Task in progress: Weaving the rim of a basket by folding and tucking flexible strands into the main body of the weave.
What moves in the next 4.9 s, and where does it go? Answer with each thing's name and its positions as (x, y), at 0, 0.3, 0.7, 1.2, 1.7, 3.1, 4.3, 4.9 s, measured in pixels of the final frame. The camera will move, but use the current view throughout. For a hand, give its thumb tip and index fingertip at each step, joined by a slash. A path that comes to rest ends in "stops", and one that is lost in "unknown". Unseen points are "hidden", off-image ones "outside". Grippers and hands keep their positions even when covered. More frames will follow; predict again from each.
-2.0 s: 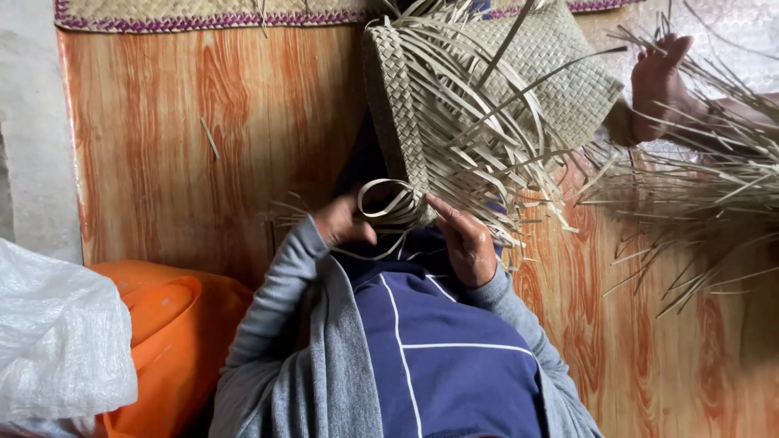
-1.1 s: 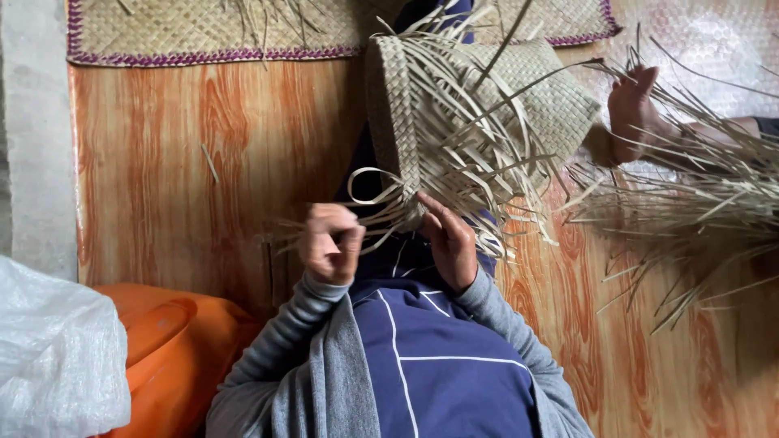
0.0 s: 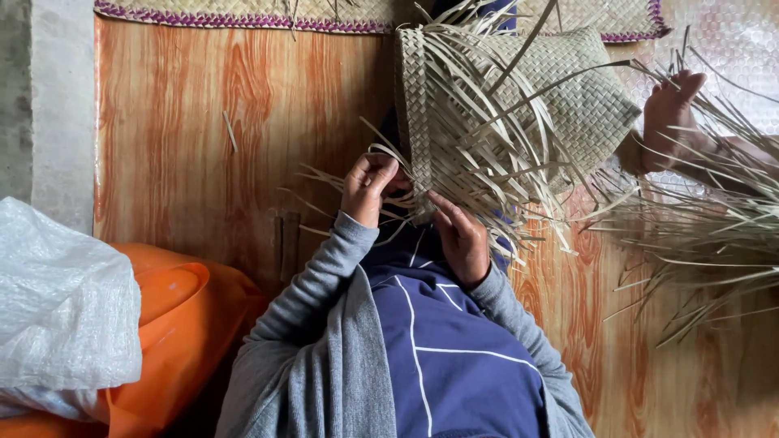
left hand: (395, 161)/(391, 160) (379, 156)/(390, 140) (416, 184)/(415, 172) (417, 190)/(412, 174) (410, 184)/(406, 179) (425, 193)/(419, 195) (426, 192)/(402, 176) (429, 199)/(429, 205)
right hand: (435, 215)/(428, 194) (441, 221)/(431, 202) (445, 218)/(437, 201) (445, 217)/(440, 202) (446, 214)/(441, 206) (445, 218)/(445, 211) stops

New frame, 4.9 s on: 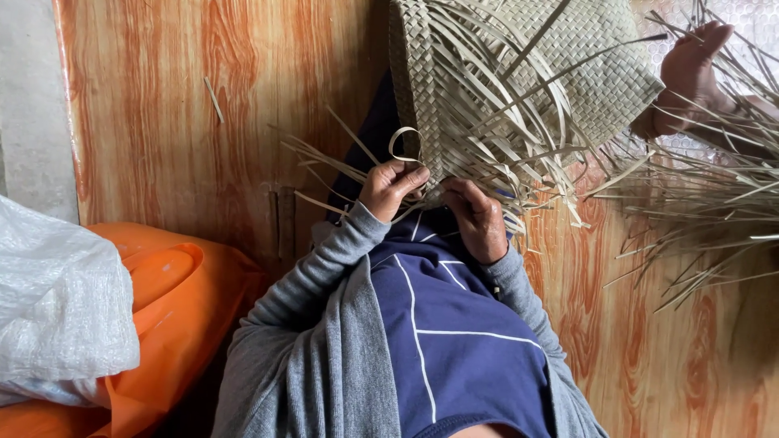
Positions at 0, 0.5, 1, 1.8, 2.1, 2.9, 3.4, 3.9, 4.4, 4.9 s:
left hand: (429, 171)/(428, 178) (413, 155)/(419, 165) (425, 164)/(409, 163) (423, 154)/(412, 151) (423, 153)/(416, 158) (428, 178)/(413, 149) (429, 177)/(415, 154) (411, 156)/(408, 154) (422, 164)/(410, 149) (423, 157)/(418, 157)
right hand: (445, 197)/(441, 187) (451, 201)/(439, 184) (477, 209)/(457, 196) (509, 231)/(502, 226) (520, 236)/(510, 229) (442, 189)/(456, 181) (436, 178)/(449, 177) (435, 179)/(446, 176) (438, 173)/(444, 168) (421, 183)/(427, 166)

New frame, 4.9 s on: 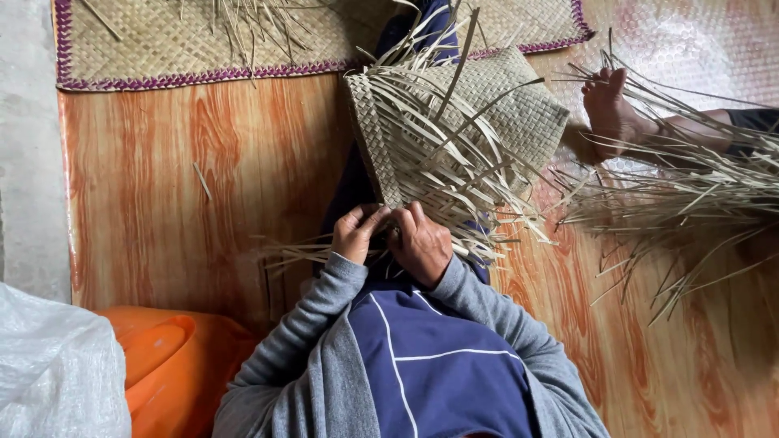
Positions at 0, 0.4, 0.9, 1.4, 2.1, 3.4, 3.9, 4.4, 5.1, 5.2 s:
small metal weaving tool: hidden hidden hidden hidden (414, 240) (413, 242) (412, 240) (433, 233) stops
left hand: (391, 209)/(387, 210) (387, 210)/(383, 216) (385, 211)/(383, 214) (396, 216)/(388, 215) (377, 212)/(373, 223) (387, 219)/(388, 224) (381, 213)/(386, 209) (380, 216)/(391, 225) (388, 210)/(388, 210) (404, 227)/(390, 217)
right hand: (392, 232)/(394, 216) (395, 232)/(396, 218) (396, 233)/(397, 219) (394, 232)/(397, 220) (403, 238)/(404, 223) (401, 238)/(403, 223) (402, 238)/(402, 223) (412, 226)/(419, 223) stops

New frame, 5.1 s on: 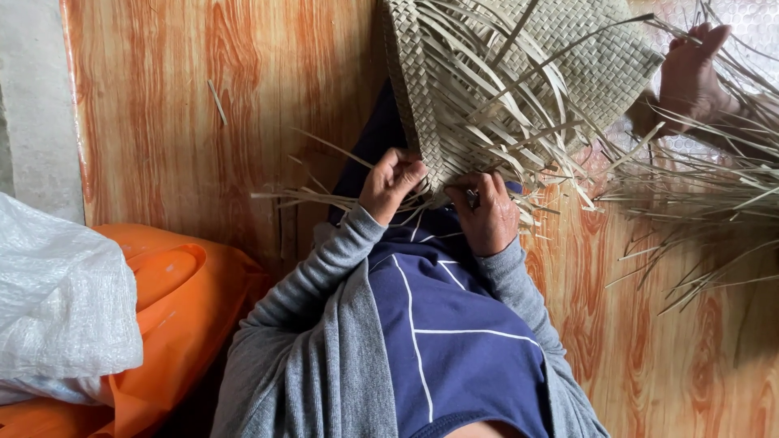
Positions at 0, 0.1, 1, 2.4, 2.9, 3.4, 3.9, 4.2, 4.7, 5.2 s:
woven straw basket with loose strands: (511, 83) (512, 81) (514, 80) (506, 93) (501, 110) (502, 121) (505, 122) (511, 122) (493, 125) (498, 119)
small metal weaving tool: (470, 196) (469, 194) (466, 196) hidden hidden (472, 234) (471, 220) (468, 231) hidden hidden
left hand: (425, 164)/(423, 163) (439, 186)/(424, 171) (414, 164)/(415, 170) (417, 166)/(414, 173) (419, 176)/(419, 188) (420, 176)/(421, 190) (440, 190)/(430, 194) (438, 192)/(432, 189) (427, 186)/(421, 194) (422, 183)/(422, 198)
right hand: (447, 190)/(462, 181) (447, 188)/(461, 182) (443, 187)/(456, 184) (465, 207)/(473, 207) (464, 221)/(468, 217) (475, 240)/(471, 241) (457, 208)/(464, 205) (462, 213)/(460, 206) (472, 218)/(472, 203) (461, 222)/(451, 215)

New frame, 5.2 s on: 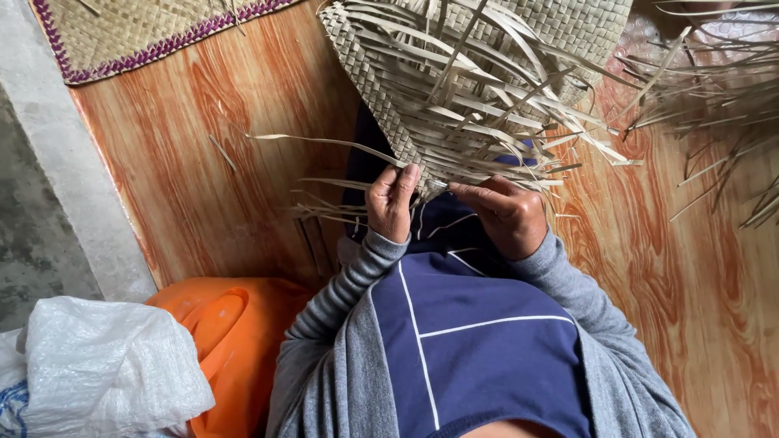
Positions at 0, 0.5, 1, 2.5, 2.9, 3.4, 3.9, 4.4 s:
woven straw basket with loose strands: (472, 71) (473, 70) (478, 71) (479, 57) (476, 58) (484, 56) (484, 61) (486, 64)
small metal weaving tool: hidden hidden (446, 182) (464, 186) (460, 187) (461, 188) (453, 185) (451, 184)
left hand: (414, 168)/(421, 182) (420, 166)/(421, 187) (422, 170)/(430, 176) (444, 182)/(459, 180) (447, 197)/(464, 189) (458, 200)/(453, 180) (433, 183)/(426, 187) (423, 182)/(426, 183)

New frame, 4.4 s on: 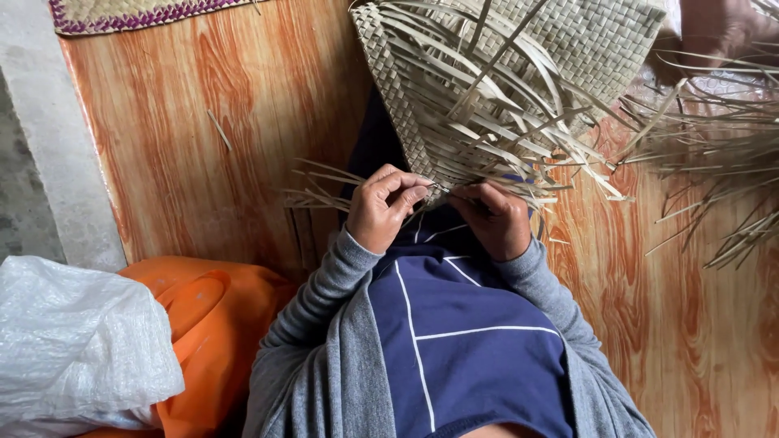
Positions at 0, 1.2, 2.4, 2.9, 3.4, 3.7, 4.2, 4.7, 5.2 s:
small metal weaving tool: (448, 192) (472, 203) hidden (446, 191) (443, 187) (442, 188) (443, 188) (445, 189) (452, 194)
left hand: (423, 186)/(426, 187) (449, 201)/(446, 198) (422, 183)/(422, 183) (418, 180)/(416, 180) (416, 177)/(416, 179) (419, 180)/(418, 179) (419, 181)/(418, 178) (421, 178)/(420, 175) (426, 188)/(422, 187)
right hand: (451, 200)/(456, 194) (483, 197)/(486, 198) (453, 199)/(459, 187) (453, 200)/(459, 195) (452, 199)/(457, 196) (455, 199)/(456, 197) (455, 195)/(456, 194) stops

